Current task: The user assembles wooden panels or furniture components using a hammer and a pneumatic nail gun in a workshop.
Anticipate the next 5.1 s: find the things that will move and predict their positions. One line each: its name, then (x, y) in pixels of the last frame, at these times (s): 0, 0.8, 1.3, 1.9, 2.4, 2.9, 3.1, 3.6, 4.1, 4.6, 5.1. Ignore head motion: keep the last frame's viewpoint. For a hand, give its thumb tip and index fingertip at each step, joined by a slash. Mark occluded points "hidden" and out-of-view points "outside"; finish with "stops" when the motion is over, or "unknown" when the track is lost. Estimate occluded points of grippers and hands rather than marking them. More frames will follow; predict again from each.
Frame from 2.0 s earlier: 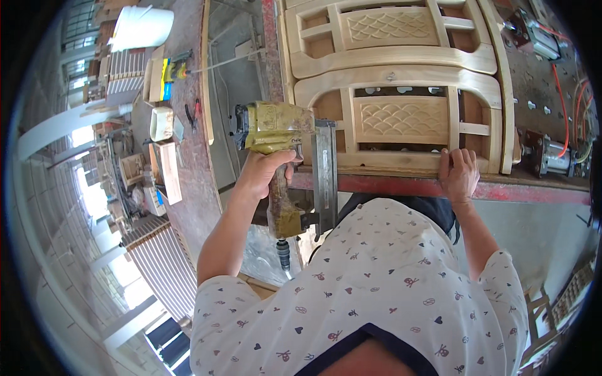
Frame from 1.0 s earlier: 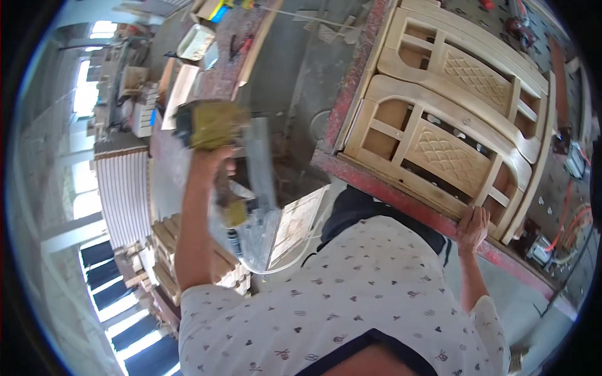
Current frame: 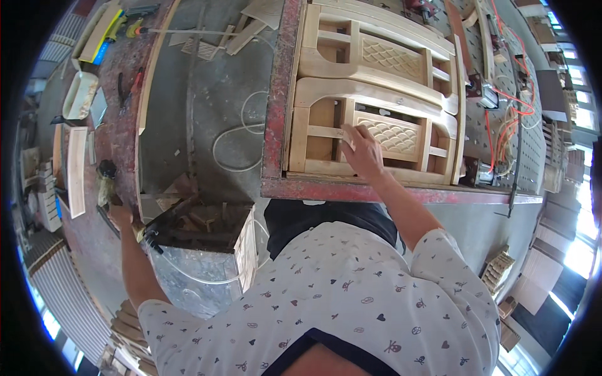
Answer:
red and black pliers: (129, 92) (129, 92) (129, 92) (141, 83) (263, 173) (324, 208) (335, 169) (345, 159) (348, 162) (350, 161) (350, 156)
left hand: (127, 188)/(125, 192) (114, 179)/(117, 181) (109, 152)/(98, 148) (146, 91)/(145, 91) (247, 187)/(253, 171) (296, 213)/(298, 206) (324, 178)/(323, 191) (334, 161)/(340, 171) (337, 161)/(346, 169) (340, 159)/(349, 167) (344, 157)/(348, 169)
right hand: (346, 143)/(347, 132) (342, 132)/(341, 130) (344, 138)/(345, 136) (308, 172)/(306, 173) (282, 171)/(271, 167) (322, 193)/(314, 201) (373, 160)/(363, 166) (354, 158)/(346, 167) (357, 154)/(349, 160) (364, 151)/(351, 157) (373, 164)/(371, 165)

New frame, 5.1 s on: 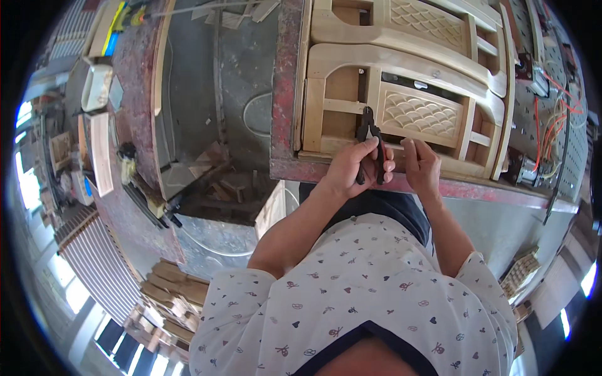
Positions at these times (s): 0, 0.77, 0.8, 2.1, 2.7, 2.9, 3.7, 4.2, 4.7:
red and black pliers: (370, 139) (379, 142) (379, 139) (376, 134) (373, 135) (373, 138) (371, 138) (369, 137) (351, 105)
left hand: (368, 138)/(371, 153) (377, 141)/(381, 155) (377, 141)/(381, 154) (376, 135)/(390, 140) (367, 141)/(383, 152) (367, 134)/(382, 148) (362, 144)/(377, 157) (362, 143)/(376, 155) (358, 132)/(368, 151)
right hand: (403, 147)/(402, 148) (399, 146)/(400, 147) (396, 143)/(397, 145) (388, 127)/(383, 135) (388, 126)/(386, 138) (391, 125)/(386, 137) (398, 123)/(389, 132) (399, 122)/(390, 128) (395, 129)/(386, 136)

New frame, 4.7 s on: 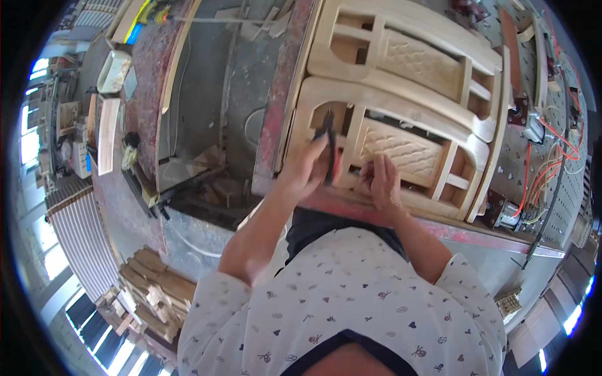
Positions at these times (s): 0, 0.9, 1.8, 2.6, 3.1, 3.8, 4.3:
red and black pliers: (326, 141) (165, 47) stops
left hand: (331, 165)/(338, 182) (145, 93)/(136, 87) (145, 156)/(134, 159) (289, 131)/(297, 123) (331, 135)/(335, 135) (336, 133)/(332, 131) (339, 136)/(334, 137)
right hand: (373, 165)/(363, 170) (341, 147)/(341, 139) (308, 170)/(329, 150) (300, 175)/(323, 157) (305, 187)/(320, 171) (304, 187)/(314, 175) (305, 187)/(314, 175)

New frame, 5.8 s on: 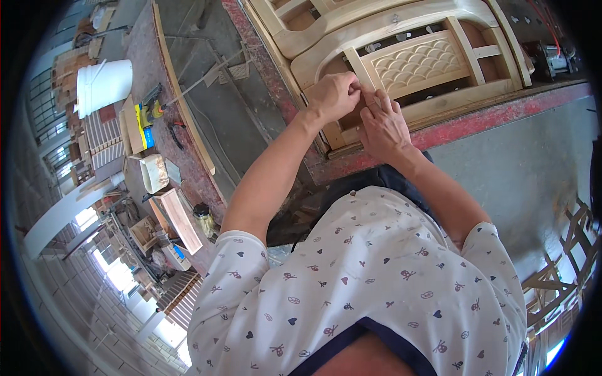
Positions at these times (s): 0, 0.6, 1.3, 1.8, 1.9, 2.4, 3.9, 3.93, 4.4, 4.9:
left hand: (355, 91)/(352, 89) (353, 88)/(350, 89) (355, 90)/(352, 88) (356, 93)/(360, 92) (355, 94)/(362, 92) (353, 107)/(357, 94) (354, 107)/(358, 85) (357, 107)/(359, 85) (189, 159)/(181, 153) (158, 168)/(159, 164)
right hand: (365, 126)/(369, 118) (366, 127)/(367, 120) (362, 125)/(367, 118) (364, 126)/(369, 121) (363, 127)/(368, 123) (365, 126)/(371, 122) (376, 82)/(389, 89) (376, 82)/(391, 88) (391, 76)/(408, 80) (396, 87)/(405, 87)

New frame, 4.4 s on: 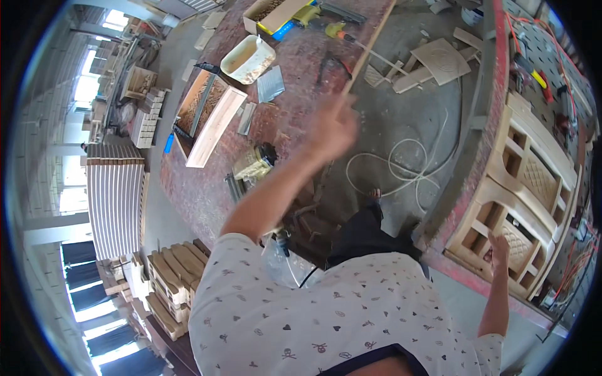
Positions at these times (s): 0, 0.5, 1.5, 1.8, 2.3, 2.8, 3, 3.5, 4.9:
small white glue bottle: hidden hidden (446, 178) (468, 242) (474, 237) (475, 235) (475, 234) (475, 231) (482, 227)
left hand: (352, 118)/(354, 103) (255, 60)/(259, 58) (431, 182)/(438, 169) (462, 247)/(458, 244) (469, 238)/(464, 237) (473, 233)/(468, 232) (472, 231)/(468, 231) (474, 227)/(465, 227) (476, 223)/(470, 215)
right hand: (492, 233)/(496, 244) (487, 240)/(489, 245) (484, 234)/(492, 237) (480, 229)/(487, 232) (482, 225)/(490, 222) (485, 227)/(493, 226) (485, 227)/(494, 227) (484, 225)/(490, 230) (450, 256)/(459, 255)

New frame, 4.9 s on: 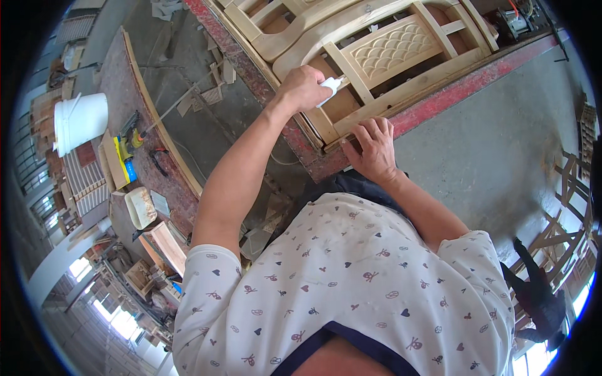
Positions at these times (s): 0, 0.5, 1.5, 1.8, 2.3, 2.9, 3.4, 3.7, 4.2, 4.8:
small white glue bottle: (328, 88) (332, 83) (340, 83) (348, 86) (153, 193) (138, 198) stops
left hand: (327, 92)/(316, 94) (332, 91)/(330, 81) (338, 92)/(338, 79) (346, 90)/(346, 83) (157, 191)/(156, 192) (138, 199)/(134, 201) (171, 198)/(165, 196) (184, 224)/(181, 223) (140, 223)/(140, 223) (138, 198)/(139, 200)
right hand: (347, 141)/(350, 130) (347, 140)/(351, 131) (342, 96)/(345, 75) (359, 94)/(358, 85) (373, 85)/(377, 80) (410, 88)/(427, 92) (432, 76)/(438, 82) (439, 72)/(443, 71) (423, 78)/(432, 86) (437, 121)/(436, 124)

